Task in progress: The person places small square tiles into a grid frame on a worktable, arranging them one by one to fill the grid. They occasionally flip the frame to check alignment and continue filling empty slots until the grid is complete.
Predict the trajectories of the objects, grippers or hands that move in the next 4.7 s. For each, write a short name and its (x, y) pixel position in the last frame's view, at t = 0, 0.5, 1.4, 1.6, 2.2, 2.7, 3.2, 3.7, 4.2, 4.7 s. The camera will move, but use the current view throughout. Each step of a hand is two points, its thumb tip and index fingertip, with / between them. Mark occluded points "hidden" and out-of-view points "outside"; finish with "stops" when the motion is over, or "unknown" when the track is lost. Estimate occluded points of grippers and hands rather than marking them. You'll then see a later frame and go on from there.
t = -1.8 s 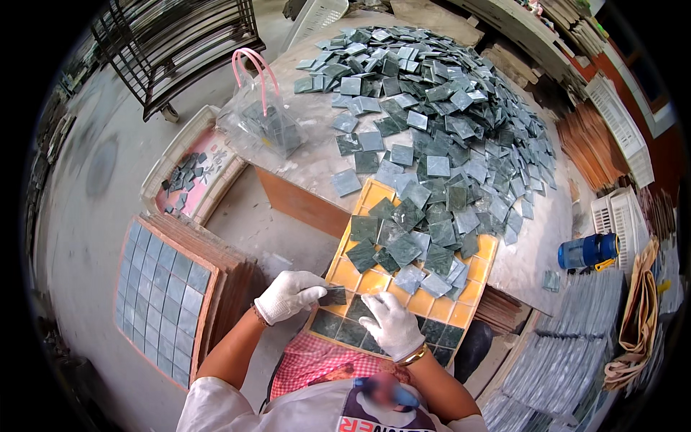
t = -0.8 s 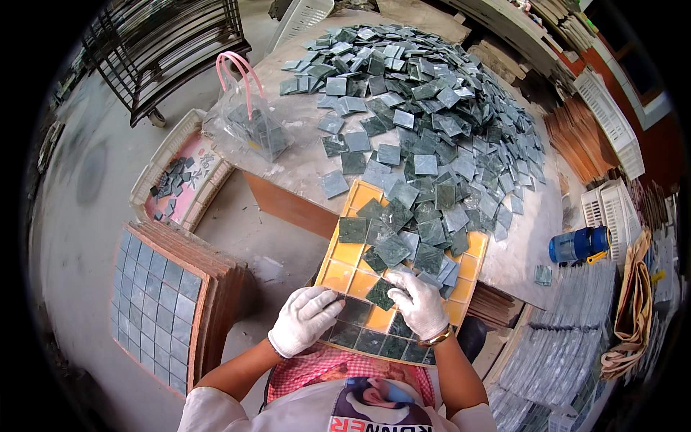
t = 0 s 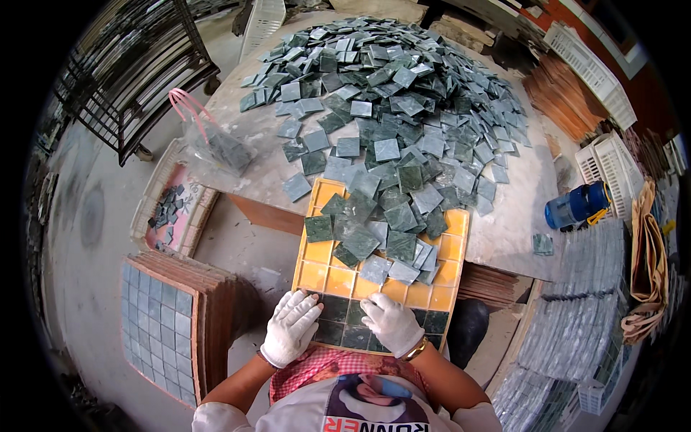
gray-green square tile: (376, 270) (376, 270) (372, 268) (383, 267) (367, 288) stops
dark green square tile: (347, 254) (347, 254) (347, 254) (347, 254) (347, 256) (319, 282) (308, 276) stops
green marbled square tile: (361, 242) (361, 242) (361, 242) (361, 242) (361, 242) (361, 242) (343, 273) (340, 278) stops
gray-green square tile: (404, 272) (404, 272) (404, 272) (404, 272) (404, 272) (404, 272) (404, 272) (404, 272) (409, 275) (418, 273)
left hand: (312, 324)/(318, 306) (321, 325)/(325, 299) (361, 341)/(374, 309) (363, 345)/(375, 319) (357, 272)/(342, 232) (318, 298)/(317, 265) (302, 289)/(310, 263) (305, 293)/(317, 269) (352, 302)/(359, 279) (372, 313)/(380, 298)
right hand: (365, 321)/(365, 305) (345, 320)/(348, 289) (373, 285)/(381, 259) (388, 274)/(390, 254) (373, 292)/(373, 276) (365, 281)/(374, 250) (349, 286)/(351, 253) (349, 278)/(347, 263) (403, 287)/(422, 266) (415, 292)/(436, 265)

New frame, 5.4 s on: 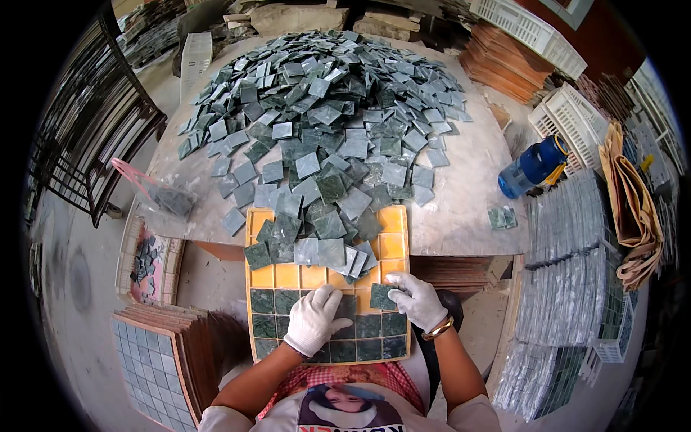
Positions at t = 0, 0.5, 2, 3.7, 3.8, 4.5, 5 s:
gray-green square tile: (383, 296) (366, 299) stops
gray-green square tile: (345, 260) (345, 260) (337, 331) (342, 303) stops
gray-green square tile: (357, 264) (357, 264) (399, 304) (390, 301) stops
gray-green square tile: (367, 256) (367, 256) (367, 256) (370, 255) (370, 256) (398, 261) (394, 274)
gray-green square tile: hidden hidden (353, 267) (353, 267) (353, 267) (305, 270) (278, 296)
left hand: (345, 323)/(339, 294) (340, 318)/(334, 291) (327, 346)/(331, 329) (344, 316)/(349, 292) (345, 315)/(351, 292) (323, 289)/(306, 247) (306, 317)/(277, 274)
right hand: (390, 294)/(386, 281) (366, 311)/(370, 291) (409, 315)/(404, 301) (381, 285)/(377, 259) (378, 281)/(373, 254) (399, 257)/(391, 247) (397, 276)/(394, 262)

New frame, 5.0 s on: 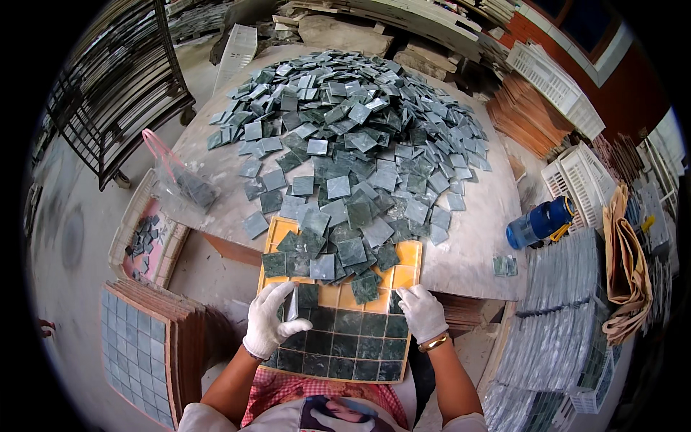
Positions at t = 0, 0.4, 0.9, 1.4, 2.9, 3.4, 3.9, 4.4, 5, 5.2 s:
dark green square tile: (366, 286) (360, 287) (371, 293) (364, 305) (371, 298) (374, 300) hidden hidden hidden hidden
gray-green square tile: (292, 306) (284, 317) (288, 321) (295, 329) (301, 335) (302, 330) (308, 314) (314, 300) hidden hidden
left hand: (315, 330)/(292, 284) (305, 343)/(285, 299) (306, 345)/(291, 304) (314, 353)/(300, 313) (318, 356)/(305, 318) (317, 347)/(299, 301) (319, 324)/(315, 291) (310, 316)/(309, 290) (325, 307)/(321, 282) (325, 311)/(323, 285)
right hand: (400, 304)/(400, 291) (383, 303)/(379, 277) (394, 296)/(389, 292) (370, 323)/(374, 315) (364, 306)/(361, 297) (324, 349)/(324, 311) (359, 303)/(356, 296) (354, 315)/(357, 292) (351, 301)/(354, 278) (336, 289)/(325, 256)

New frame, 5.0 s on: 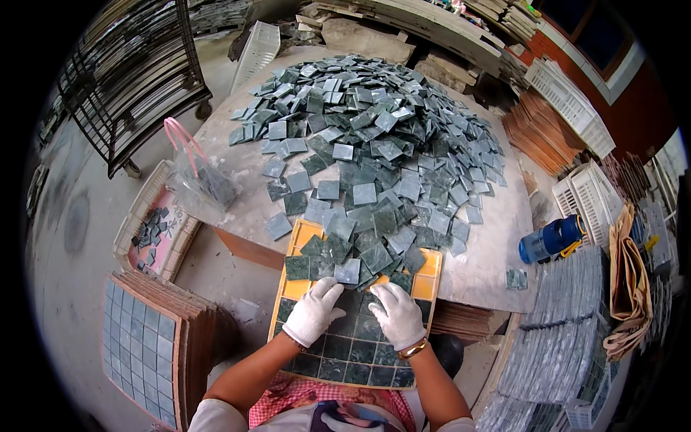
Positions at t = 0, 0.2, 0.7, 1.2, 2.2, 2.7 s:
light blue-gray square tile: (347, 271) (345, 272) (345, 243) stops
left hand: (342, 313)/(341, 287) (342, 316)/(342, 290) (346, 313)/(342, 285) (345, 313)/(342, 289) (359, 336)/(370, 304) (319, 293)/(320, 268)
right hand: (370, 307)/(374, 285) (354, 295)/(347, 262) (362, 295)/(359, 251) (361, 276)/(375, 243) (371, 293)/(382, 273) (347, 298)/(349, 282)

